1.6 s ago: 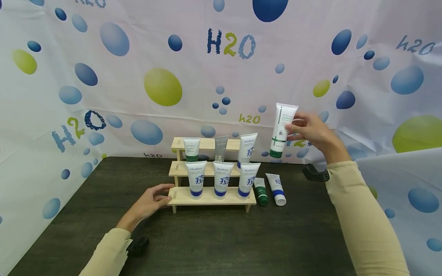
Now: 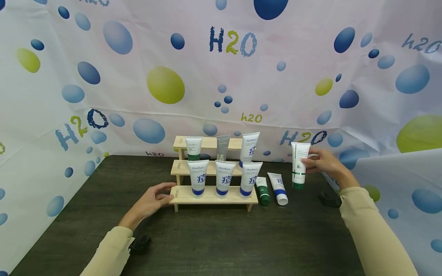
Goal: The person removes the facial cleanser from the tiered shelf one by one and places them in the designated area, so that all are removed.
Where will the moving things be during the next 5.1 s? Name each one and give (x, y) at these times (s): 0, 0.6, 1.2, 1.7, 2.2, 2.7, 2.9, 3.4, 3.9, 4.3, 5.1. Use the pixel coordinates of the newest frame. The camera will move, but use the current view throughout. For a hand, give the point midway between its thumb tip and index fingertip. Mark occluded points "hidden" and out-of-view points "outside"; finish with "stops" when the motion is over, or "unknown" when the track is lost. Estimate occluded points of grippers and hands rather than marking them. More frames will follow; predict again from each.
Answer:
long white cleanser tube with green cap: (300, 165) (301, 175) (303, 183) (301, 183) (299, 183) (298, 185) (297, 187) (296, 189) stops
right hand: (301, 158) (301, 168) (306, 175) (305, 175) (304, 175) (303, 179) (302, 181) (301, 180) stops

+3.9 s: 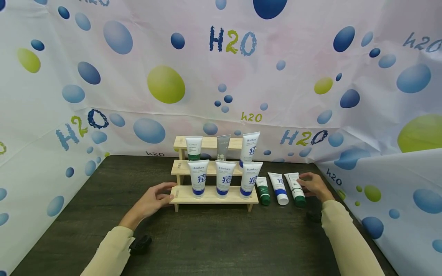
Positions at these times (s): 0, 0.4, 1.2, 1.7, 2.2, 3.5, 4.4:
right hand: (300, 179) (301, 180) (299, 180) (302, 175) (282, 154) (251, 152) (247, 152)

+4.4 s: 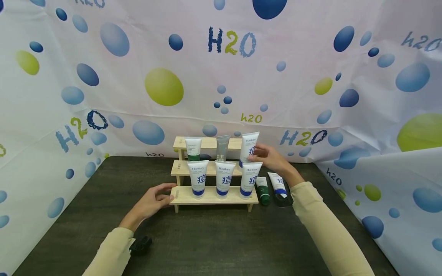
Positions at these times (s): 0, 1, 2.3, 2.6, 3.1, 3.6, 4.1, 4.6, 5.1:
white cleanser tube with blue band: (248, 150) (251, 149) (274, 153) (278, 155) (285, 158) (289, 161) (290, 161) (296, 165) (299, 168)
right hand: (247, 152) (252, 151) (273, 154) (278, 155) (285, 157) (290, 161) (290, 161) (297, 164) (300, 168)

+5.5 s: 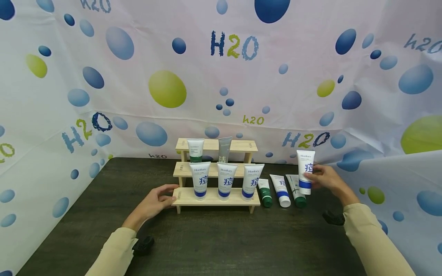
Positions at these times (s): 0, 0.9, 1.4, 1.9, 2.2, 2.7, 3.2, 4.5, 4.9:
white cleanser tube with blue band: (305, 172) (312, 179) (315, 183) (315, 188) stops
right hand: (307, 172) (316, 178) (319, 181) (319, 185) (319, 187) (318, 187) (320, 188) (283, 156) (267, 152)

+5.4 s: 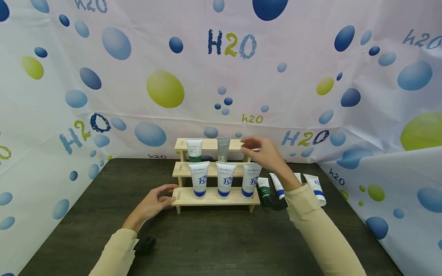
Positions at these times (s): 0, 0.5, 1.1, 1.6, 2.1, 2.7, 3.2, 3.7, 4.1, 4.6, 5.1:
right hand: (241, 146) (228, 143) (226, 146) (226, 147) (225, 148) (226, 147) (226, 148) (227, 150) (227, 149) (229, 146) (229, 141)

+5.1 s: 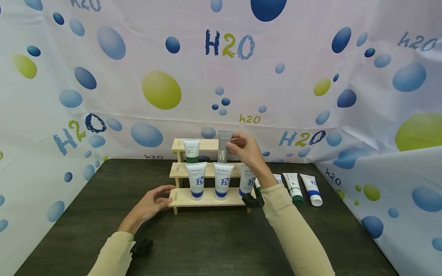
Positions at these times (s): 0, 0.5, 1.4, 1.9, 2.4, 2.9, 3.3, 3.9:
gray cleanser tube: (224, 149) (225, 146) (255, 132) (277, 135) (284, 146) (291, 153) (296, 157) (309, 163)
right hand: (226, 141) (229, 138) (260, 125) (281, 128) (290, 138) (296, 145) (301, 149) (315, 154)

